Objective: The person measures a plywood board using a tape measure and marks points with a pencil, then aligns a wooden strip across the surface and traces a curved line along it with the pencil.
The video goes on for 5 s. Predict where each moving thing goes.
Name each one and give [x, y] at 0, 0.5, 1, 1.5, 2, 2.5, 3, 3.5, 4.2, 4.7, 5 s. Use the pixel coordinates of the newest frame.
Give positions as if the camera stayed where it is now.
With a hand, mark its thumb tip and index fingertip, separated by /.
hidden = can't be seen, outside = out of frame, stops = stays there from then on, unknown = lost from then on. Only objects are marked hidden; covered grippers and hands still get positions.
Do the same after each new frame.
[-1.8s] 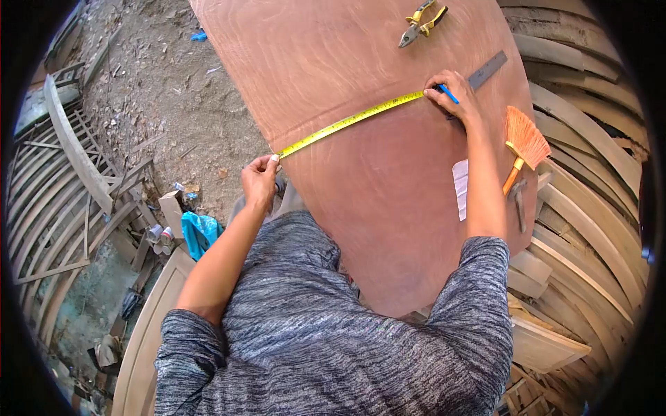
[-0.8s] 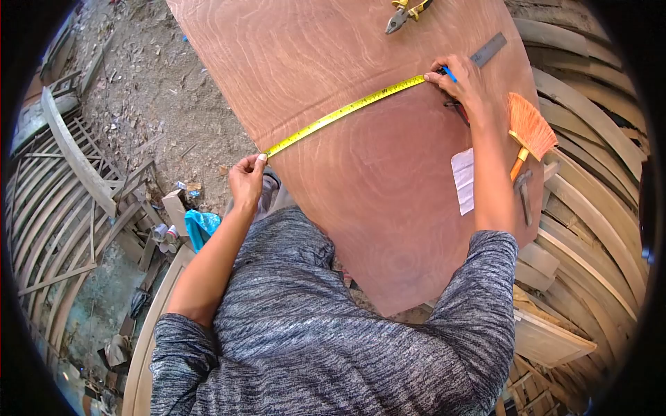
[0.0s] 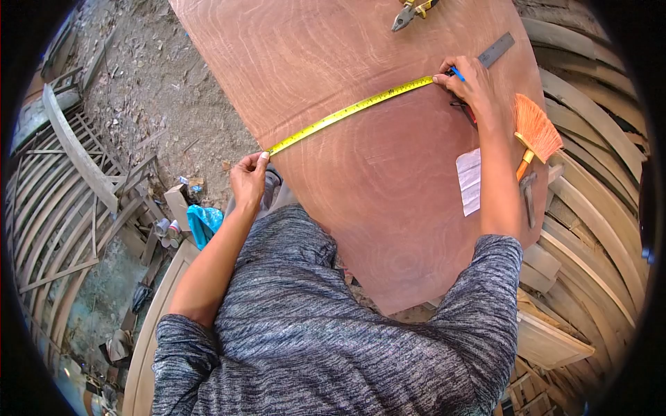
blue pencil: [457, 73] [459, 73] [458, 73] [458, 77] [459, 83] [471, 113] [434, 120] stops
left hand: [265, 154]/[265, 155] [264, 154]/[264, 156] [246, 138]/[250, 135] [423, 75]/[420, 66] [427, 74]/[427, 71] stops
right hand: [438, 79]/[446, 72] [437, 78]/[447, 71] [438, 77]/[448, 70] [440, 77]/[450, 70] [446, 75]/[448, 65] [464, 85]/[465, 77] [414, 98]/[422, 104] [411, 91]/[423, 101] stops

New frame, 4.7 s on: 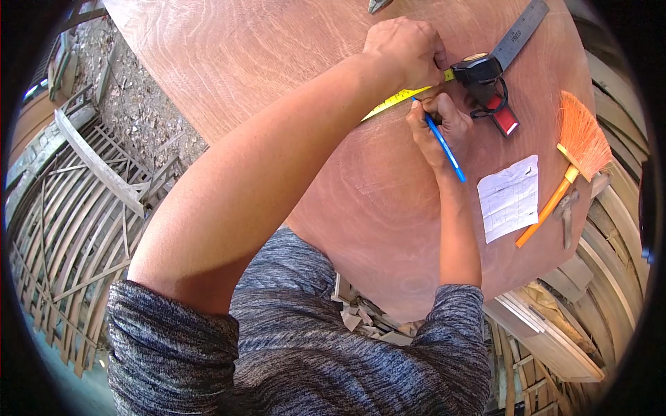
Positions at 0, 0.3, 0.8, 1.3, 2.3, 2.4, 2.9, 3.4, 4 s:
right hand: [411, 101]/[429, 115] [411, 100]/[429, 115] [410, 102]/[429, 115] [409, 102]/[427, 115] [411, 103]/[428, 115] [411, 102]/[428, 114] [412, 102]/[428, 113] [411, 102]/[428, 114] [426, 107]/[438, 118]

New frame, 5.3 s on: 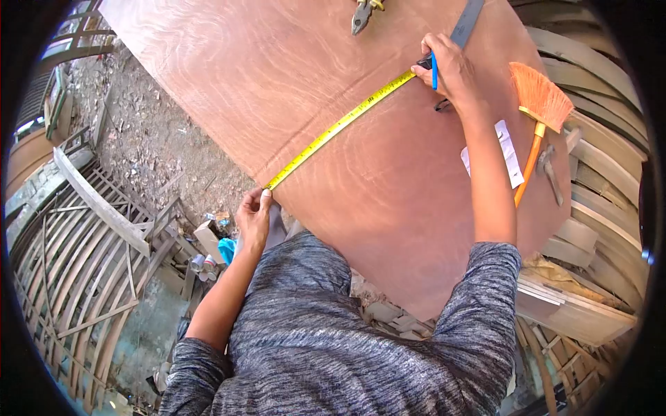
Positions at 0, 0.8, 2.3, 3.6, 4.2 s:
black tape measure with yellow blade: [426, 66] [357, 209] outside outside hidden
blue pencil: [434, 71] [362, 242] outside outside hidden
left hand: [267, 192]/[260, 188] [179, 222]/[186, 225] [96, 65]/[101, 65] [108, 35]/[113, 37] [108, 34]/[113, 36]
right hand: [420, 66]/[430, 49] [354, 216]/[368, 217] outside outside outside

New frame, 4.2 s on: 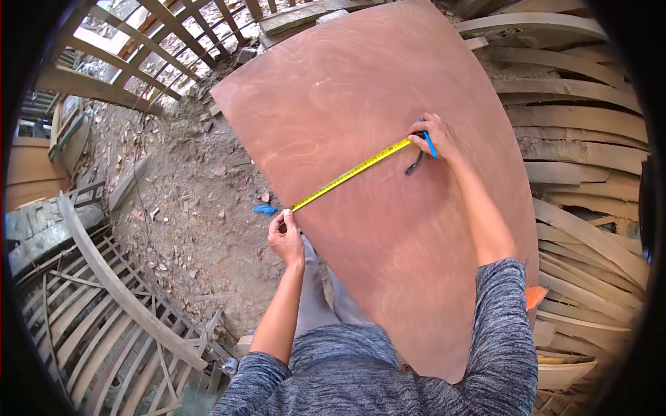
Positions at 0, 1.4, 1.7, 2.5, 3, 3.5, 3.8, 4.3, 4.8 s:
black tape measure with yellow blade: [418, 135] [430, 120] [430, 119] [436, 118] stops
blue pencil: [429, 141] [437, 126] [438, 126] [476, 131] [427, 158] stops
left hand: [287, 210]/[288, 213] [418, 126]/[417, 115] [416, 128]/[418, 120] stops
right hand: [413, 137]/[412, 132] [427, 125]/[428, 115] [428, 124]/[430, 112] [471, 118]/[476, 101] [411, 147]/[414, 147] [407, 142]/[417, 148] stops

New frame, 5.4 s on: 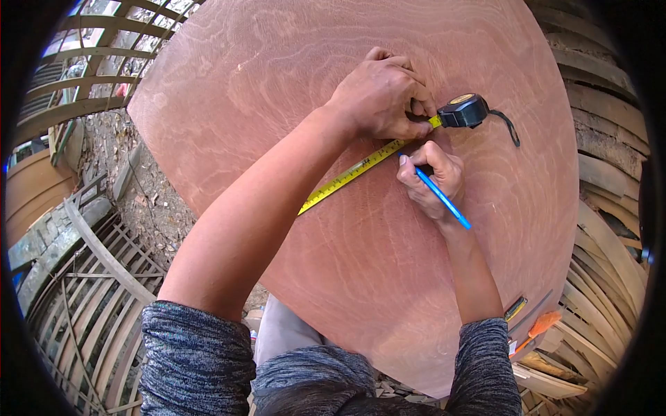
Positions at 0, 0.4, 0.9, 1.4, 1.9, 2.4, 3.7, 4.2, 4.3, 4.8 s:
black tape measure with yellow blade: [463, 111] [463, 112] [463, 112] [463, 112] [463, 112] [463, 112] [462, 112] [452, 115] [453, 113] [452, 119]
blue pencil: [437, 192] [437, 193] [436, 193] [436, 191] [436, 193] [436, 194] [463, 199] [469, 127] [467, 124] [456, 121]
left hand: [423, 128]/[427, 115] [422, 128]/[426, 115] [421, 128]/[427, 116] [421, 128]/[426, 116] [420, 128]/[426, 114] [421, 128]/[426, 114] [420, 127]/[426, 112] [421, 126]/[423, 112] [421, 130]/[424, 112] [236, 259]/[215, 244]
right hand: [399, 159]/[419, 169] [399, 159]/[419, 170] [399, 160]/[419, 170] [398, 160]/[419, 170] [399, 158]/[419, 169] [400, 159]/[420, 170] [442, 167]/[452, 174] [443, 122]/[459, 101] [443, 124]/[459, 102] [442, 118]/[461, 97]

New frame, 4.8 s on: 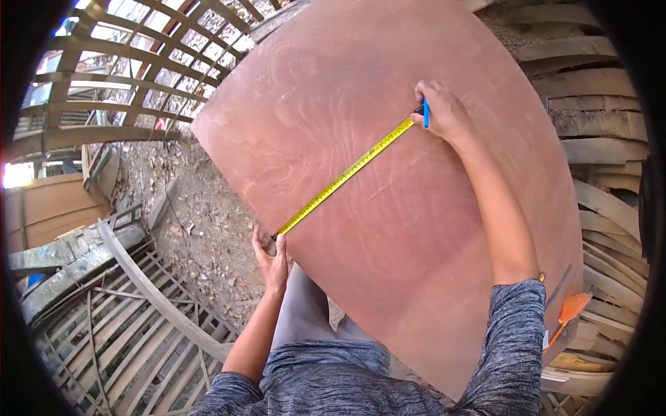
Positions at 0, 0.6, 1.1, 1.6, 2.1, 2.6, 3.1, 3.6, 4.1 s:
black tape measure with yellow blade: [420, 111] [346, 48] [275, 13] [271, 7] [298, 8] [306, 5] [301, 4] [315, 7] [315, 8]
blue pencil: [426, 113] [351, 49] [301, 11] [307, 3] [309, 7] [313, 4] outside [291, 38] [295, 38]
left hand: [281, 235]/[263, 227] [210, 195]/[217, 194] [185, 140]/[192, 139] [186, 136]/[193, 134] [186, 112]/[177, 110] [293, 20]/[297, 12] [294, 19]/[300, 12] [297, 20]/[303, 17] [297, 20]/[301, 18]
right hand: [416, 114]/[424, 97] [332, 49]/[338, 31] [283, 21]/[291, 7] [292, 13]/[297, 1] [293, 13]/[299, 0] [299, 10]/outside [292, 2]/outside [274, 35]/[283, 35] [279, 35]/[288, 36]

